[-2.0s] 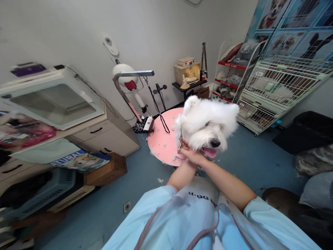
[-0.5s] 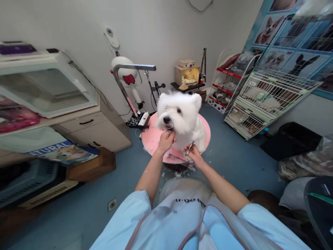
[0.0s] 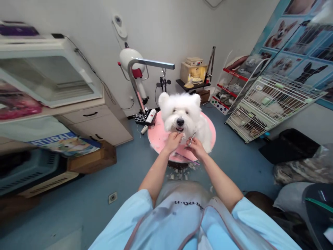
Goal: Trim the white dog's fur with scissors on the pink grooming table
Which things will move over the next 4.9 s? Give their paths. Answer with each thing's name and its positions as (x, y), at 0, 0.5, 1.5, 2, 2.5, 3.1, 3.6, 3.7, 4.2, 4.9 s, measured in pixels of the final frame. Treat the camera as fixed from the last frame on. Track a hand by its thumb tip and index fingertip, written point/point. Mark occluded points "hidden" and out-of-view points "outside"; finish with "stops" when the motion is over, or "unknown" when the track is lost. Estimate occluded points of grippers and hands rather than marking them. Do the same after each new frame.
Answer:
silver grooming scissors: (191, 139) (198, 141) (201, 141) (194, 136) (201, 137) (198, 136) (192, 133) (195, 135) (191, 137) (193, 140)
left hand: (183, 134)/(180, 140) (179, 135)/(178, 141) (180, 137)/(181, 140) (176, 136)/(177, 137) (176, 135)/(172, 140) (174, 136)/(171, 140) (171, 136)/(168, 140) (170, 136)/(168, 141) (170, 137)/(167, 142) (171, 137)/(170, 141)
right hand: (187, 145)/(189, 140) (191, 145)/(194, 140) (193, 145)/(196, 141) (190, 145)/(194, 139) (193, 142)/(195, 137) (192, 142)/(194, 136) (190, 142)/(191, 136) (191, 141)/(192, 135) (189, 143)/(191, 138) (187, 144)/(189, 139)

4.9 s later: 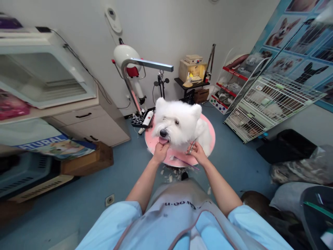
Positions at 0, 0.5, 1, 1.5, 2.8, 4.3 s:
silver grooming scissors: (193, 145) (193, 140) (196, 133) (194, 135) (187, 146) (191, 162)
purple and silver comb: (185, 162) (185, 162) (185, 162) (185, 162) (185, 162) (185, 170)
left hand: (169, 143)/(168, 146) (168, 142)/(167, 145) (167, 141)/(166, 145) (167, 141)/(165, 145) (170, 141)/(167, 145) (185, 168)/(184, 168)
right hand: (186, 150)/(189, 143) (192, 148)/(191, 141) (196, 140)/(192, 135) (194, 140)/(192, 134) (181, 150)/(185, 144) (188, 175)/(191, 165)

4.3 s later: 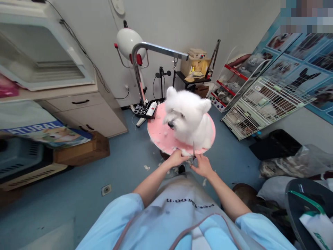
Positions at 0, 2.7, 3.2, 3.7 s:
silver grooming scissors: (194, 154) (221, 112) (231, 105) (221, 114)
purple and silver comb: (189, 160) (222, 96) (236, 87) (200, 104)
fluffy white dog: (189, 119) hidden hidden (198, 113)
right hand: (191, 166)/(193, 157) (221, 110)/(218, 113) (228, 104)/(224, 104) (217, 93)/(214, 96)

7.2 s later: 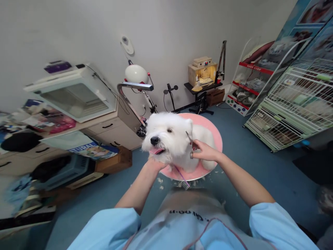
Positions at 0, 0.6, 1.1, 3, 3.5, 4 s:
silver grooming scissors: (190, 142) (197, 142) (193, 146) (196, 131) (194, 132) (202, 133)
fluffy white dog: (176, 141) (175, 142) (175, 144) (173, 146) stops
left hand: (161, 144)/(167, 138) (158, 145)/(164, 143) (158, 148)/(163, 144) (158, 149)/(167, 144) (162, 152)/(167, 147) (167, 152)/(171, 150)
right hand: (194, 153)/(192, 146) (200, 152)/(197, 145) (190, 159)/(190, 151) (201, 141)/(195, 138) (201, 137)/(195, 134) (206, 141)/(202, 137)

